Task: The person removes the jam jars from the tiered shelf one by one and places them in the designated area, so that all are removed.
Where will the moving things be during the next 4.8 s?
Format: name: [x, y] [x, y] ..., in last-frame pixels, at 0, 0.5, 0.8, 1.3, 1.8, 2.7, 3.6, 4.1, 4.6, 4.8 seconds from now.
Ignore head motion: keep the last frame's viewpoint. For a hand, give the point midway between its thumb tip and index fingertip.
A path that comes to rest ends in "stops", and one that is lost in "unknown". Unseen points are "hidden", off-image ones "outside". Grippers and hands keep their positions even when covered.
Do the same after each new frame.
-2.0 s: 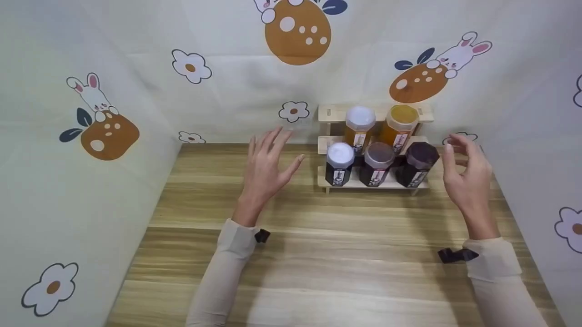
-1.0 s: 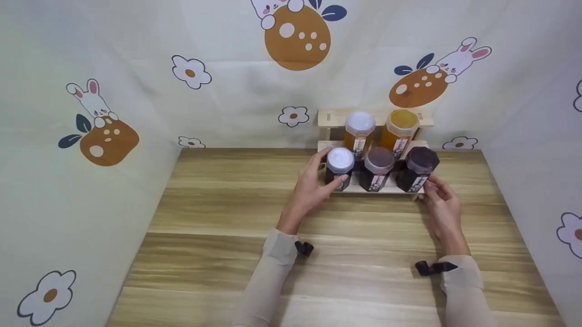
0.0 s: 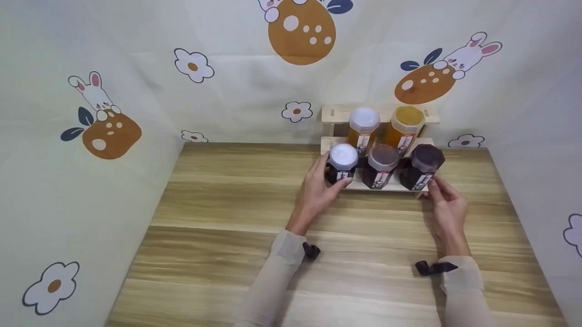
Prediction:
dark jam jar with white lid: [342, 164] [321, 159] [296, 150] [294, 147] [300, 142] stops
left hand: [337, 167] [315, 163] [293, 155] [290, 149] [295, 145] [297, 144] [301, 144] [354, 168] [371, 173] [372, 173]

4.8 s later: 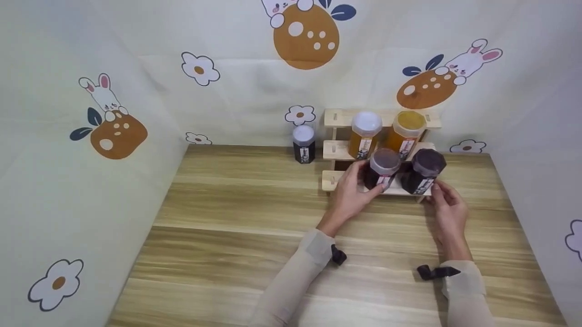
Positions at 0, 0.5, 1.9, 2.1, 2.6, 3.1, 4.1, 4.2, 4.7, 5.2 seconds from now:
dark red jam jar with brownish lid: [382, 170] [382, 170] [298, 158] [283, 161] [273, 159] [277, 145] stops
left hand: [374, 176] [375, 177] [295, 165] [281, 168] [271, 166] [272, 150] [274, 149] [274, 150] [271, 152] [346, 169]

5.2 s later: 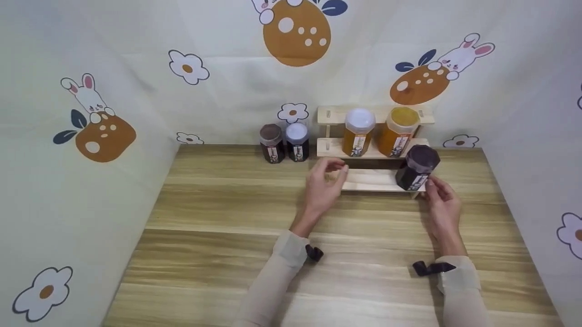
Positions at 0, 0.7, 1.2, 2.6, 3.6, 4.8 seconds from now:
dark purple jam jar with dark lid: [418, 167] [417, 167] [418, 167] [336, 163] [251, 158] [247, 143]
left hand: [341, 167] [407, 175] [411, 173] [333, 168] [248, 162] [243, 148]

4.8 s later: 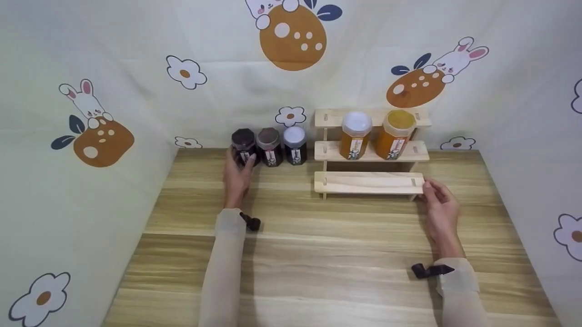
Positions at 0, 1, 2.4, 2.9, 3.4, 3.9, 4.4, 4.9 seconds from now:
orange jam jar with white lid: [356, 135] [356, 135] [355, 133] [352, 139] [336, 146] [301, 147] [290, 160] [292, 167]
left hand: [241, 152] [239, 140] [351, 139] [348, 144] [331, 151] [298, 152] [287, 165] [290, 171]

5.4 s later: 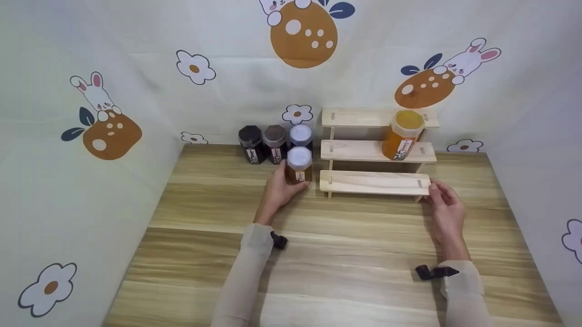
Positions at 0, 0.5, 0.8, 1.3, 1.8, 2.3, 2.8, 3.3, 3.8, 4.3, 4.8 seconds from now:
orange jam jar with yellow lid: [404, 135] [404, 135] [404, 135] [404, 135] [404, 135] [404, 135] [402, 135] [402, 134] [392, 137] [366, 135] [299, 130]
left hand: [296, 174] [299, 174] [294, 160] [324, 147] [369, 150] [387, 147] [395, 143] [397, 142] [386, 144] [362, 143] [298, 138]

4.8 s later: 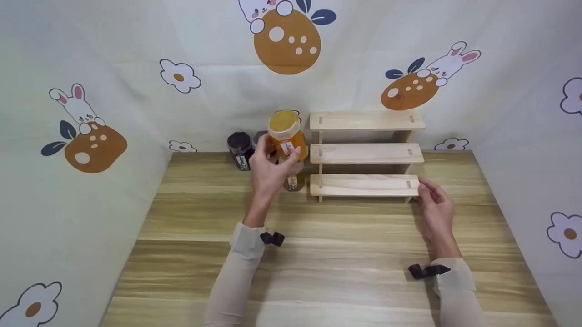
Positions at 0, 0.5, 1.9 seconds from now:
orange jam jar with yellow lid: [287, 135] [258, 148] [263, 170]
left hand: [286, 144] [255, 155] [261, 176]

